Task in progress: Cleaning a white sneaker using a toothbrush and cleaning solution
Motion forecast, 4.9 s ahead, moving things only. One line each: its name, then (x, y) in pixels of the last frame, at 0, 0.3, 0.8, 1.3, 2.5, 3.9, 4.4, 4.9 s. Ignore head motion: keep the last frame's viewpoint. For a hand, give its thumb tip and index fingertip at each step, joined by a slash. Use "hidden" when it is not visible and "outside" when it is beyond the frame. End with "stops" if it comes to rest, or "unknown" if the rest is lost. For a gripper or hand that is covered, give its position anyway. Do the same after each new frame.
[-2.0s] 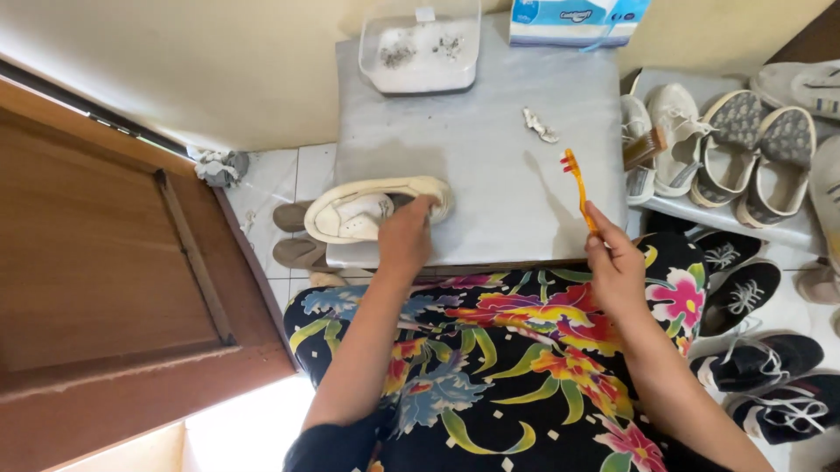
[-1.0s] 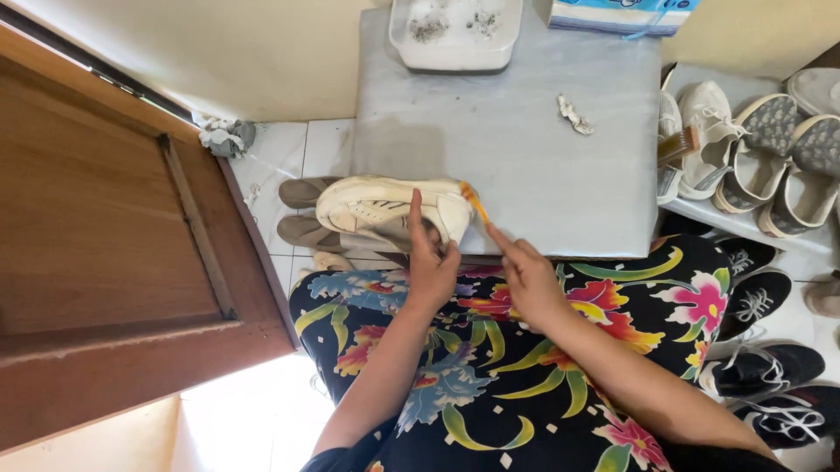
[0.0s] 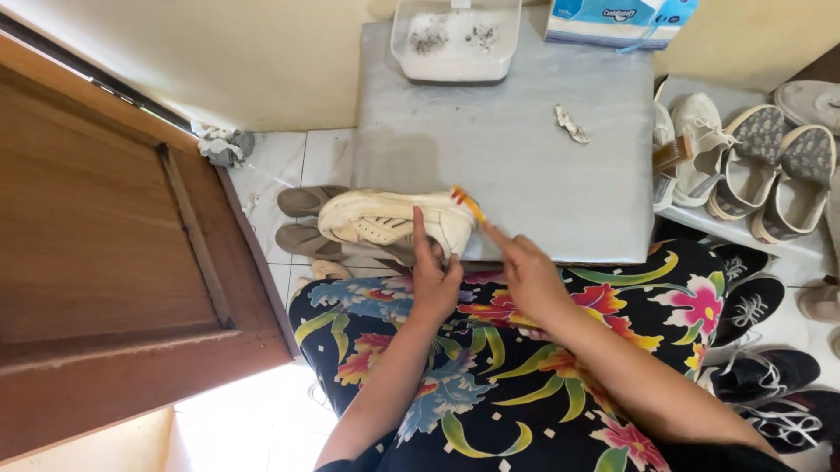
off-white laceless sneaker: (395, 223) (394, 221) (400, 217) (389, 210) (386, 208) (394, 202) stops
orange toothbrush: (479, 216) (483, 209) (469, 58) (470, 54) (506, 54) (461, 200) (458, 209) (463, 223)
left hand: (453, 260)/(411, 209) (454, 254)/(414, 203) (468, 244)/(458, 196) (470, 222)/(443, 169) (443, 213)/(423, 165) (455, 206)/(433, 164) stops
right hand: (511, 260)/(488, 223) (513, 255)/(491, 219) (509, 78)/(490, 57) (490, 49)/(478, 49) (535, 79)/(523, 65) (483, 244)/(473, 210) (478, 261)/(470, 221) (482, 273)/(472, 235)

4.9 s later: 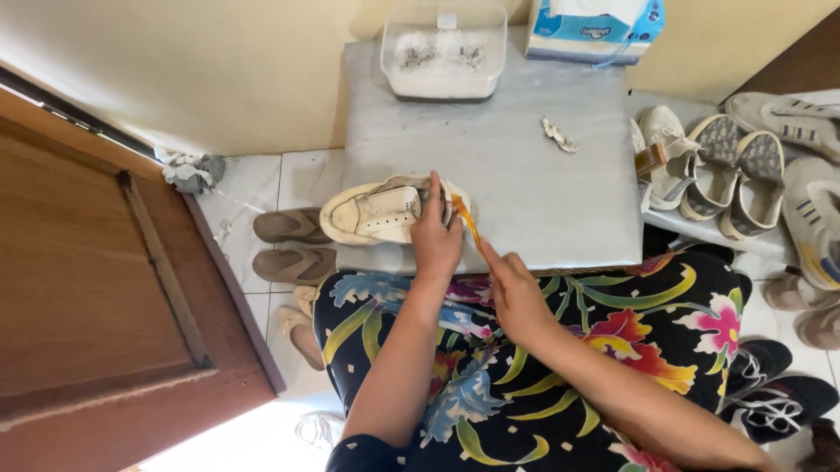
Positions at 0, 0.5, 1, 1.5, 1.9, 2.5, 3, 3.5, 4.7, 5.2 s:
orange toothbrush: (472, 228) (480, 223) (502, 235) (477, 211) (468, 204) (463, 233) (477, 240) (477, 228) (506, 179) (486, 196)
left hand: (458, 219)/(432, 174) (456, 216)/(423, 164) (461, 212)/(423, 160) (452, 205)/(411, 163) (452, 210)/(410, 166) (453, 217)/(411, 164) (452, 210)/(406, 165) (454, 201)/(407, 168) (460, 191)/(450, 187) (451, 196)/(440, 174)
right hand: (495, 277)/(482, 240) (507, 270)/(490, 235) (532, 274)/(512, 243) (493, 263)/(486, 221) (484, 254)/(478, 211) (485, 284)/(473, 242) (495, 287)/(482, 248) (496, 276)/(483, 236) (521, 202)/(511, 180) (507, 216)/(486, 195)

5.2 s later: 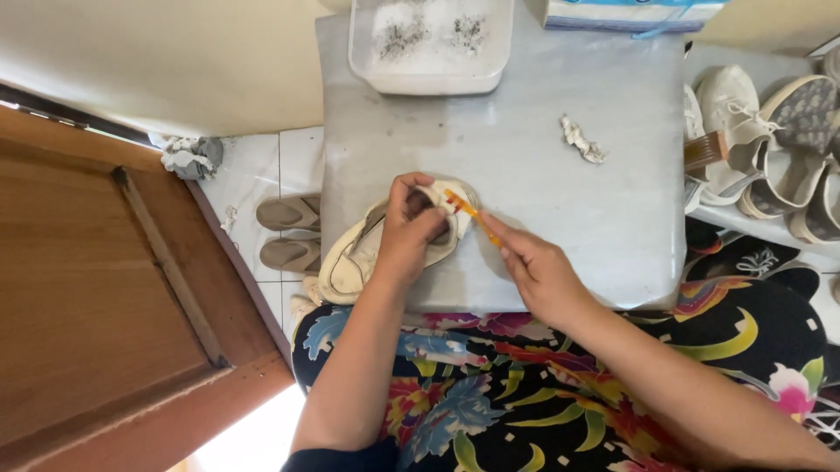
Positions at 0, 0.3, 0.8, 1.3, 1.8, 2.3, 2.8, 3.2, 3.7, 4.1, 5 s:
orange toothbrush: (480, 222) (481, 221) (472, 224) (462, 230) (463, 223) (466, 210) (470, 204) (456, 220) (480, 212) (509, 212) (464, 220)
left hand: (442, 213)/(429, 186) (446, 214)/(425, 183) (445, 223)/(426, 172) (447, 226)/(424, 162) (445, 225)/(421, 163) (447, 227)/(423, 160) (446, 226)/(422, 162) (447, 227)/(424, 164) (463, 221)/(426, 157) (456, 229)/(464, 192) (441, 201)/(411, 155)
right hand: (505, 248)/(480, 219) (499, 246)/(477, 215) (502, 259)/(472, 218) (495, 271)/(464, 233) (494, 260)/(465, 222) (491, 246)/(462, 206) (488, 244)/(469, 221) (486, 255)/(456, 216) (494, 242)/(477, 199) (528, 251)/(516, 205) (482, 266)/(469, 217)

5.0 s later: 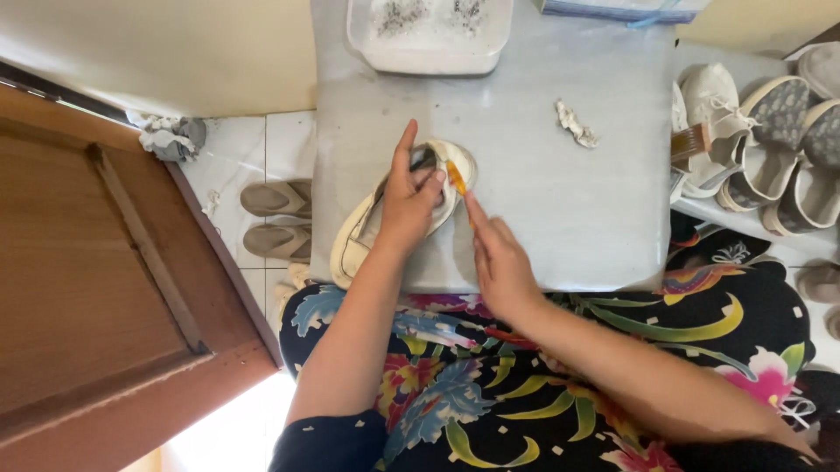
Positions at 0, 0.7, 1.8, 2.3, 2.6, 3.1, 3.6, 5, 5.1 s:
off-white laceless sneaker: (399, 214) (403, 210) (400, 208) (413, 212) stops
orange toothbrush: (465, 194) (454, 206) (482, 204) (486, 187) (486, 195) (470, 223) (475, 198) (478, 207) (485, 197)
left hand: (441, 176)/(412, 129) (432, 169)/(394, 122) (459, 198)/(449, 179) (451, 192)/(454, 186) (451, 193)/(453, 186) (447, 191)/(452, 181) (454, 196)/(454, 185) stops
right hand: (481, 241)/(470, 191) (479, 238)/(451, 198) (497, 248)/(484, 197) (494, 236)/(493, 185) (491, 242)/(494, 189) (474, 267)/(476, 217) (479, 248)/(478, 198) (480, 248)/(488, 198) (485, 237)/(497, 189)

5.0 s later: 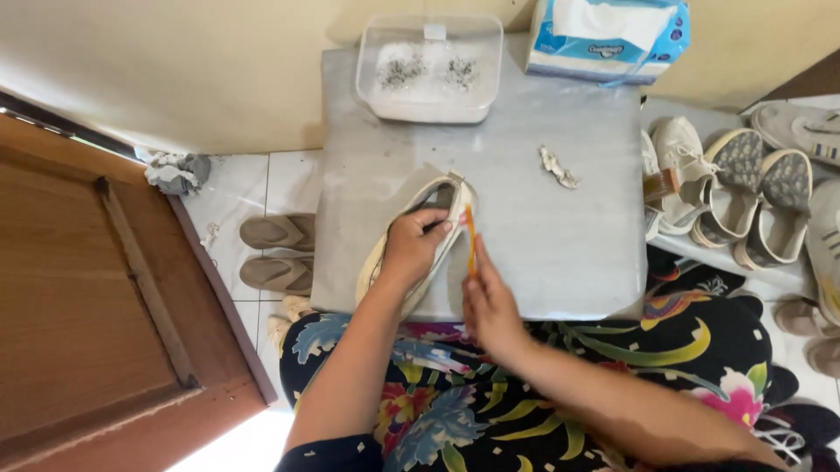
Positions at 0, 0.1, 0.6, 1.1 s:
orange toothbrush: (471, 241) (478, 231) (458, 267) (469, 221)
right hand: (473, 280)/(481, 233) (478, 269)/(488, 224) (457, 306)/(472, 256) (469, 258)/(479, 209)

